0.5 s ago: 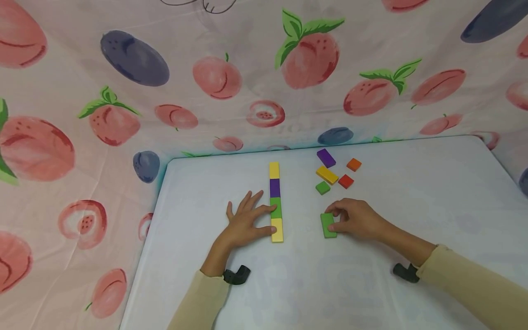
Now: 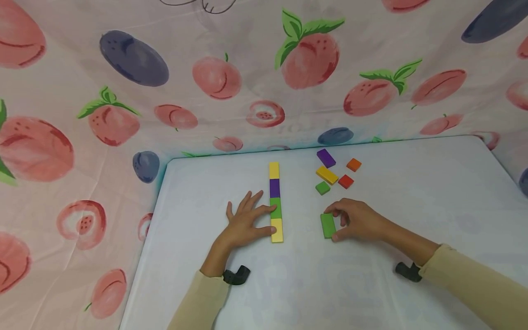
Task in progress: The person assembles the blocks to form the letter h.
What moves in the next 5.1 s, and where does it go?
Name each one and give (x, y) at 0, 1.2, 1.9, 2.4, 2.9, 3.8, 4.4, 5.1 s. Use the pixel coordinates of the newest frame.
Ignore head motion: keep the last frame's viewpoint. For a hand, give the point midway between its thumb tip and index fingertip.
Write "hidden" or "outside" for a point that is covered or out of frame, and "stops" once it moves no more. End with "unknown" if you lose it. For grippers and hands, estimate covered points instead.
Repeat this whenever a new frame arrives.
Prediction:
right hand: (329, 226) (327, 224) (328, 225) (327, 224) (327, 224) (328, 173) stops

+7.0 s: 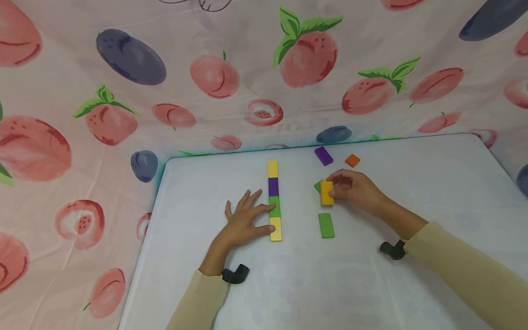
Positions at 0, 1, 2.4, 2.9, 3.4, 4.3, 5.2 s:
yellow rectangular block: (327, 192) (323, 200) stops
right hand: (328, 187) (324, 194) stops

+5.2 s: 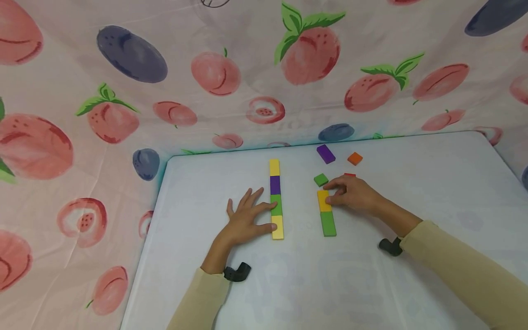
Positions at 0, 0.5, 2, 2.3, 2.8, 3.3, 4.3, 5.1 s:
purple rectangular block: (326, 154) (326, 154) (324, 157) (322, 160) (322, 160) (307, 168) (293, 178) (293, 179)
right hand: (326, 195) (327, 176) (328, 158) (326, 160) (325, 158) (311, 167) (299, 175) (298, 176)

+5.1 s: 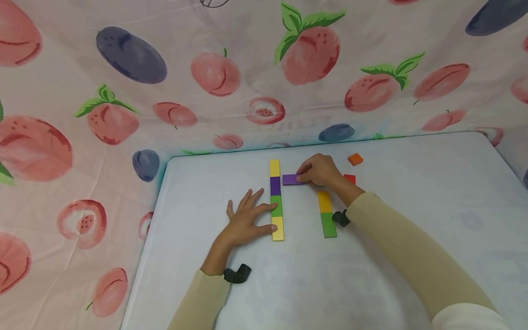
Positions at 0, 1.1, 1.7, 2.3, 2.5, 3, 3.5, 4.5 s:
right hand: (298, 177) (300, 179) (300, 177) (299, 177) (299, 177) (299, 177) (299, 178) (317, 165)

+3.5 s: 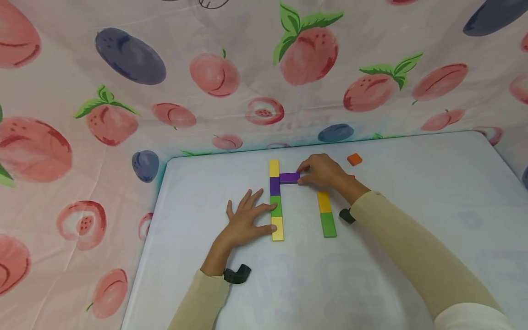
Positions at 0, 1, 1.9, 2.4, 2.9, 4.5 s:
small green square block: hidden (328, 176) (327, 177) (326, 175) (317, 175) (308, 178)
right hand: (299, 178) (317, 165) (330, 175) (325, 174) (318, 172) (307, 175)

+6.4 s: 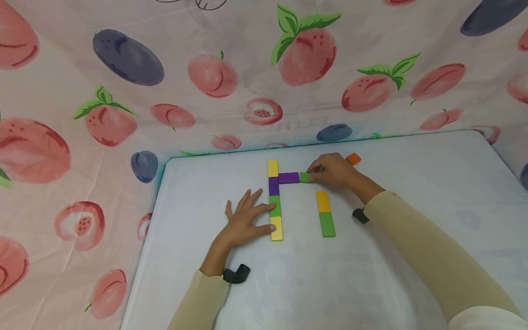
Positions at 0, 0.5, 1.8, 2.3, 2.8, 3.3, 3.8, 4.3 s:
small red square block: (347, 183) (347, 183) (347, 183) (347, 180) (347, 180) (347, 181) (345, 182) (336, 178)
right hand: (309, 177) (309, 176) (335, 172) (348, 177) (349, 180) (349, 182) (347, 179) (338, 175)

